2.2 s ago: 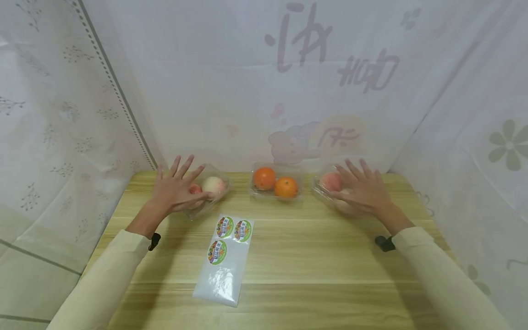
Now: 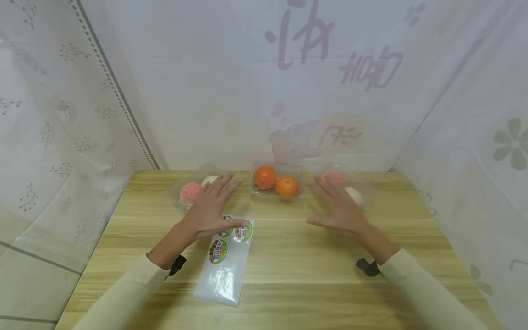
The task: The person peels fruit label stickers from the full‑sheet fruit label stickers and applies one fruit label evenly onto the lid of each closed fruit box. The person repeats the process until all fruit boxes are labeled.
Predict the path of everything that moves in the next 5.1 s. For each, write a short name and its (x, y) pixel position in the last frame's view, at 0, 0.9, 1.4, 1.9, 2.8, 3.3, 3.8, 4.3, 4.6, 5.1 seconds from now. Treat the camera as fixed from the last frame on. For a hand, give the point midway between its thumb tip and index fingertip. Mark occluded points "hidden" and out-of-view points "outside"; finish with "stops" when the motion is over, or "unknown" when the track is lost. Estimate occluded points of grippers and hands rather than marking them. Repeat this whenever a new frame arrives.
clear plastic box of oranges: (276, 182) (276, 182) (276, 182) (276, 182) (276, 182) (275, 183) (275, 186) (278, 190) (280, 195) (282, 206)
left hand: (253, 200) (258, 189) (262, 186) (265, 184) (266, 187) (266, 189) (262, 194) (264, 197) (264, 205) (266, 215)
right hand: (317, 201) (315, 190) (308, 192) (306, 190) (306, 188) (307, 188) (307, 192) (311, 197) (314, 202) (317, 215)

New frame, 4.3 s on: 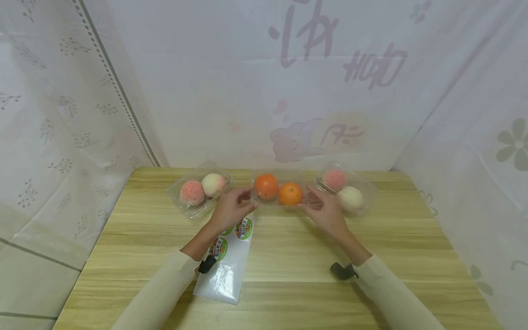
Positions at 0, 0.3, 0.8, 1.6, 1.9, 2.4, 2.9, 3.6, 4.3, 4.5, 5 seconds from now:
clear plastic box of oranges: (279, 189) (281, 194) (283, 204) (284, 216) stops
left hand: (265, 196) (265, 203) (267, 214) (267, 224) (267, 225) (267, 226) (267, 226) (267, 227) (267, 228) (267, 227) (259, 227)
right hand: (312, 196) (315, 201) (318, 214) (320, 226) stops

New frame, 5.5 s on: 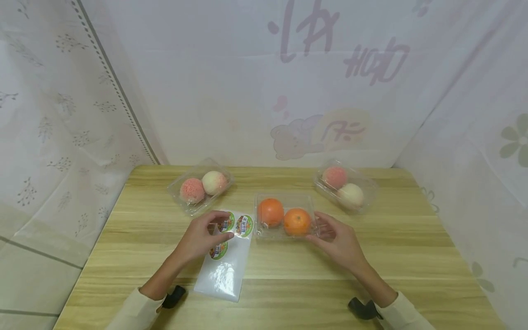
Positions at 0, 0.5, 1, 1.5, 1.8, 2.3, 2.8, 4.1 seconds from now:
white fruit label sheet: (225, 255) (225, 255) (225, 255) (224, 256) (223, 256) (222, 256) (217, 255) (216, 242)
left hand: (239, 226) (229, 229) (230, 233) (231, 234) (231, 234) (231, 234) (229, 233) (223, 225)
right hand: (320, 227) (323, 225) (323, 225) (322, 225) (323, 225) (323, 224) (324, 224) (328, 214)

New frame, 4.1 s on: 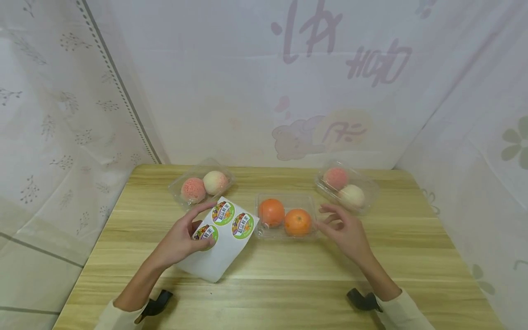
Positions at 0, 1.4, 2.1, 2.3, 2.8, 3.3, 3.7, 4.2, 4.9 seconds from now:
white fruit label sheet: (218, 241) (257, 247) (258, 246) (259, 247) (260, 248) (262, 245) stops
oval fruit label sticker: (223, 214) (263, 216) (265, 216) (264, 216) stops
left hand: (224, 224) (265, 226) (266, 226) stops
right hand: (329, 215) (281, 208) (278, 209) stops

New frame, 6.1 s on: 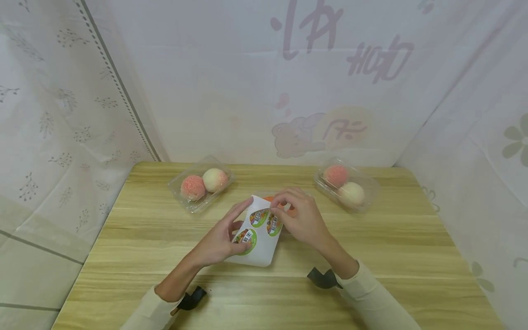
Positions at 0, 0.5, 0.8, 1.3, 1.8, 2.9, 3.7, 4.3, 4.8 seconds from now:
white fruit label sheet: (257, 237) (249, 234) (243, 230) (223, 229) (183, 224) (153, 226) (162, 227) (158, 228) (158, 228)
oval fruit label sticker: (260, 217) (259, 215) (262, 211) (271, 211) (273, 211) (277, 207) (283, 204) stops
left hand: (261, 223) (253, 220) (246, 219) (218, 217) (173, 213) (139, 220) (159, 212) (222, 207) (264, 208)
right hand: (280, 210) (281, 210) (284, 208) (294, 208) (297, 209) (300, 205) (307, 204) stops

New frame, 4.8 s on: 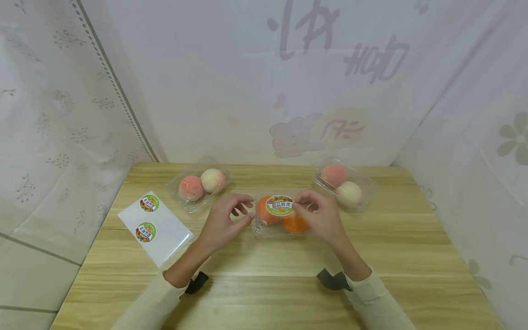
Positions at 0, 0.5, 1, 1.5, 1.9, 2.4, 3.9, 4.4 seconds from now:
left hand: (262, 209) (278, 210) (280, 209) (281, 206) (284, 205) (286, 204) (285, 207) (285, 208)

